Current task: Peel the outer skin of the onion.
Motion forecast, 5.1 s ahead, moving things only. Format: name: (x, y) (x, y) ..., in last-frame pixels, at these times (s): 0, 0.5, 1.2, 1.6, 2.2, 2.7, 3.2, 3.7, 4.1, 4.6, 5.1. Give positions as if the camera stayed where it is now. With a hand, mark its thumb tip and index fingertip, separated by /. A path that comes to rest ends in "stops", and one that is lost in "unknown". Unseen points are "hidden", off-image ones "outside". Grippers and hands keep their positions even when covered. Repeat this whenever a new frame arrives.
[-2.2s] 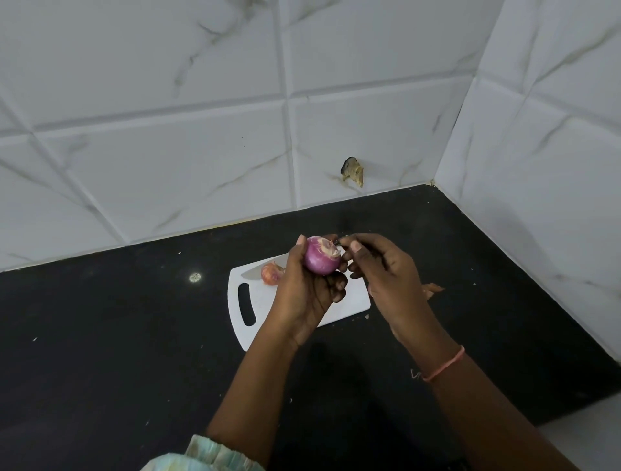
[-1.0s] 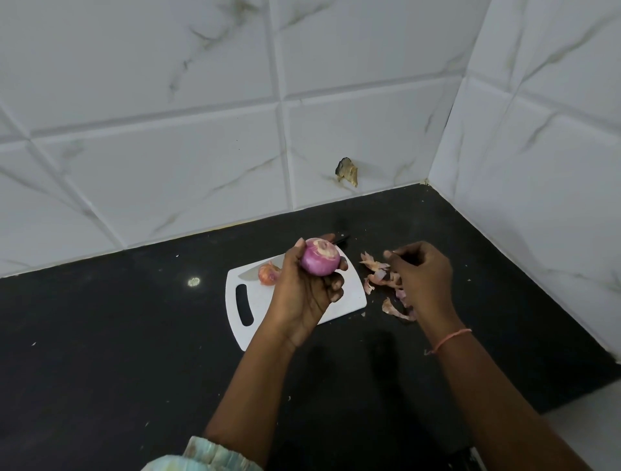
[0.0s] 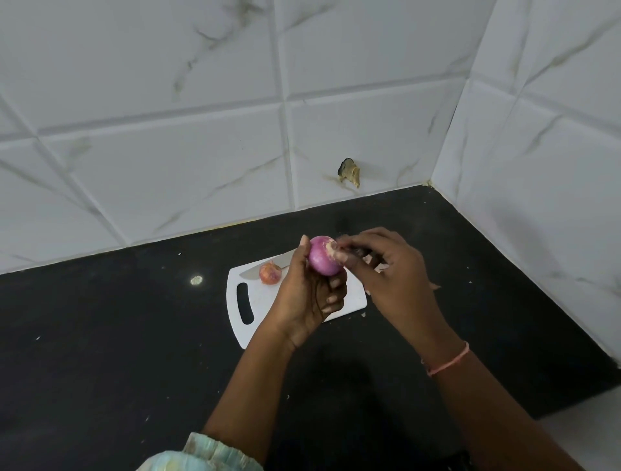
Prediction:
larger purple onion: (325, 255) (331, 259) (338, 268) (331, 263) (335, 261) (336, 272) (336, 270) (337, 273) (329, 268) (317, 268) (316, 261)
left hand: (311, 235)/(347, 266) (318, 241)/(352, 266) (328, 251)/(356, 280) (313, 243)/(358, 264) (326, 237)/(337, 283) (334, 241)/(339, 290) (335, 240)/(342, 285) (332, 246)/(347, 283) (320, 246)/(340, 280) (305, 246)/(342, 277) (300, 242)/(338, 268)
right hand: (340, 252)/(339, 242) (350, 256)/(348, 250) (362, 254)/(358, 254) (412, 268)/(411, 266) (348, 264)/(347, 249) (348, 268)/(345, 264) (350, 264)/(346, 259) (368, 253)/(360, 251) (335, 263)/(340, 253) (372, 252)/(373, 246) (331, 269)/(331, 263)

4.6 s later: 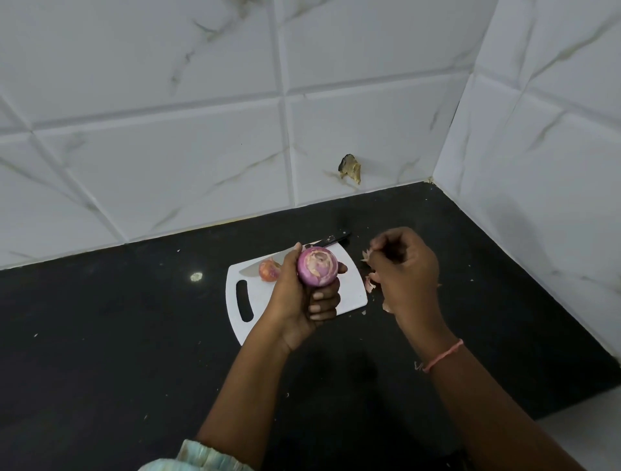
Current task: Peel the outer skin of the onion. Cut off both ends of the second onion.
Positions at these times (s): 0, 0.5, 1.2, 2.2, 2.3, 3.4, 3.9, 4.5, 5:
larger purple onion: (317, 266) (315, 259) (317, 269) (328, 260) (331, 261) (280, 307) stops
left hand: (305, 243)/(342, 275) (300, 240)/(339, 266) (305, 245)/(332, 281) (315, 250)/(358, 244) (317, 249)/(359, 241) (298, 306)/(267, 293) (277, 277)/(265, 261) (278, 283)/(264, 268) (287, 275)/(270, 259)
right hand: (374, 249)/(374, 243) (331, 267)/(332, 261) (338, 268)/(332, 259) (420, 258)/(418, 253) (414, 259)/(401, 255) (303, 322)/(307, 296) (308, 293)/(309, 291) (337, 292)/(330, 276) (355, 253)/(342, 235)

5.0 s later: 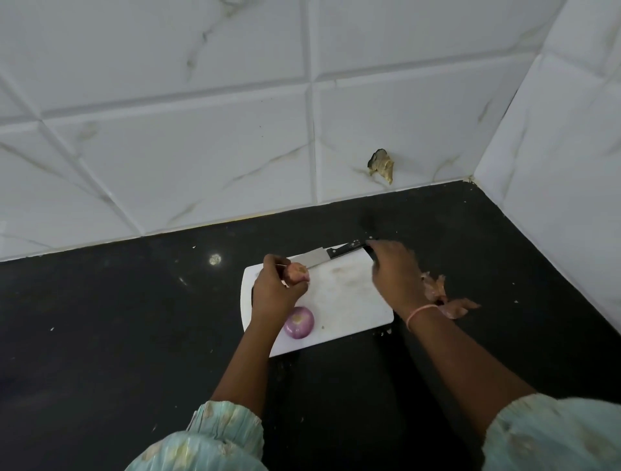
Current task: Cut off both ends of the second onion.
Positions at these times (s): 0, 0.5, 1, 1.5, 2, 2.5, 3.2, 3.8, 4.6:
larger purple onion: (298, 322) (298, 322) (298, 322) (296, 320) (284, 273) stops
small reddish-brown onion: (296, 274) (344, 278) (344, 289) (327, 293) (324, 283) (340, 288) (344, 289) (342, 287) (343, 293)
kitchen knife with black handle: (322, 255) (326, 260) (378, 286) (318, 261) (325, 257) (371, 274) (354, 282) (351, 282) (356, 294)
left hand: (307, 284)/(288, 266) (348, 287)/(343, 267) (348, 292)/(337, 266) (312, 334)/(304, 303) (302, 279)/(282, 251) (344, 295)/(334, 272) (347, 300)/(339, 281) (347, 299)/(339, 281) (352, 301)/(335, 281)
right hand: (382, 263)/(369, 241) (358, 262)/(351, 256) (382, 298)/(386, 301) (321, 289)/(330, 275) (324, 288)/(335, 273) (369, 296)/(372, 293) (362, 294)/(370, 297) (360, 295)/(367, 297) (366, 311)/(371, 311)

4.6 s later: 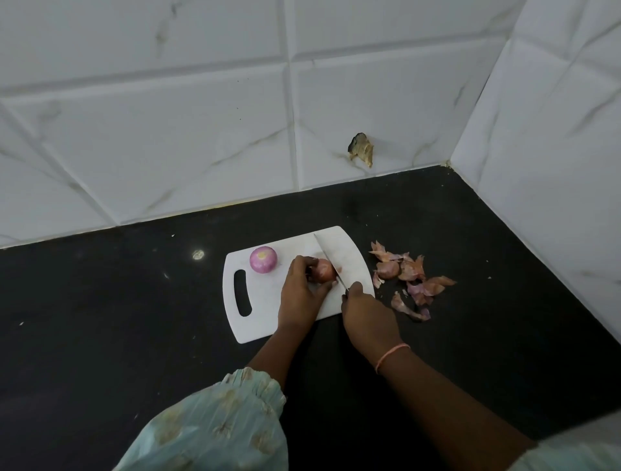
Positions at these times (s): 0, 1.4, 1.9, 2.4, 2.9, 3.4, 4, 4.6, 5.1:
small reddish-brown onion: (324, 271) (311, 266) (313, 270) stops
kitchen knife with black handle: (338, 275) (365, 264) (376, 248) (395, 258) (417, 250) (427, 244) (352, 263) (335, 271) (338, 272)
onion end slice with papery skin: hidden (359, 258) (374, 247) (394, 248) (405, 235) (403, 248) (431, 266) stops
left hand: (335, 283)/(317, 264) (317, 261)/(303, 254) (322, 279)/(312, 259) (324, 279)/(313, 258) (323, 279)/(314, 259) (324, 278)/(313, 258) (321, 276)/(310, 257) (321, 280)/(315, 261) (324, 282)/(316, 261)
right hand: (348, 292)/(353, 292) (371, 281)/(379, 279) (384, 271)/(389, 239) (396, 264)/(407, 264) (400, 257)/(424, 261) (410, 238)/(442, 267) (358, 276)/(360, 275) (340, 279)/(348, 289) (344, 284)/(352, 292)

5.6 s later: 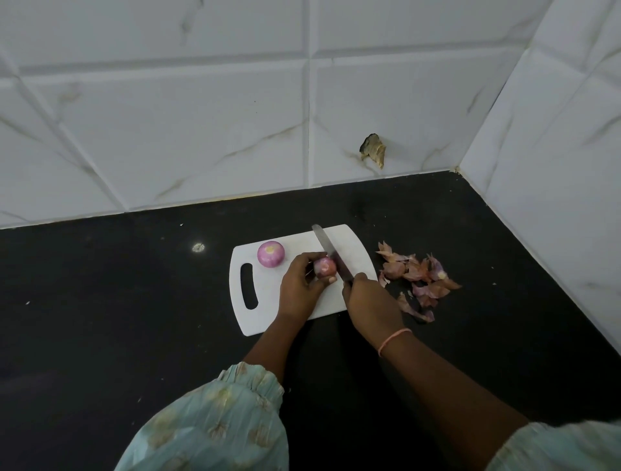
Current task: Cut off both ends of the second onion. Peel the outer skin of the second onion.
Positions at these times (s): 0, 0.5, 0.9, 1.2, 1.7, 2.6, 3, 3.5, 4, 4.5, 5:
small reddish-brown onion: (325, 267) (324, 266) (312, 266) (315, 272) (312, 270) (315, 263) (357, 257) (383, 256) (391, 246) (385, 236) (388, 239)
kitchen knife with black handle: (342, 267) (348, 276) (374, 265) (372, 259) (338, 240) stops
left hand: (333, 278)/(325, 257) (329, 270)/(319, 257) (298, 261)/(311, 255) (302, 263)/(319, 267) (306, 269)/(317, 262) (311, 253)/(313, 260) (352, 246)/(368, 252) (374, 239)/(396, 254) (380, 230)/(393, 244) (377, 221)/(387, 229) (379, 224)/(391, 236)
right hand: (347, 277)/(355, 284) (354, 285)/(361, 293) (379, 283)/(386, 283) (384, 276)/(382, 257) (354, 252)/(347, 238) (392, 268)/(387, 261) (364, 261)/(364, 243) (396, 254)/(392, 243) (405, 241)/(402, 234) (397, 229)/(396, 231) (401, 231)/(398, 228)

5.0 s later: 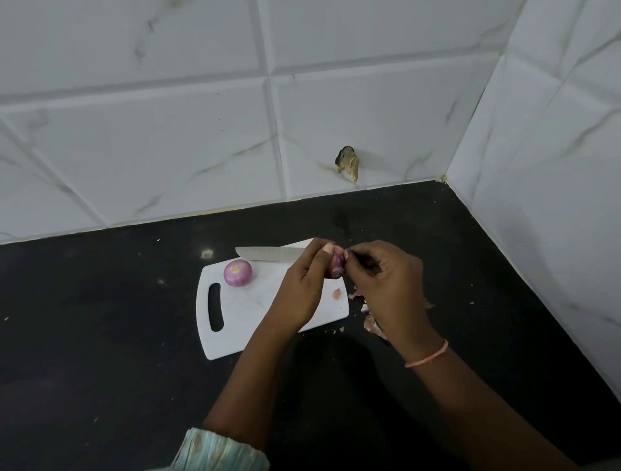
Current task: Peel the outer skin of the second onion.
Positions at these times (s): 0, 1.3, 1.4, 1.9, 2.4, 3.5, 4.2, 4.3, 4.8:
left hand: (327, 245)/(341, 258) (329, 247)/(344, 258) (328, 246)/(346, 257) (336, 240)/(348, 251) (326, 241)/(352, 251) (337, 254)/(348, 247) (336, 256)/(349, 249) (336, 255)/(347, 243) (346, 254)/(348, 245)
right hand: (346, 254)/(345, 250) (344, 258)/(347, 254) (353, 255)/(351, 252) (352, 255)/(353, 253) (381, 252)/(375, 245) (352, 261)/(353, 249) (353, 261)/(355, 241) (352, 263)/(352, 245) (350, 257)/(353, 250)

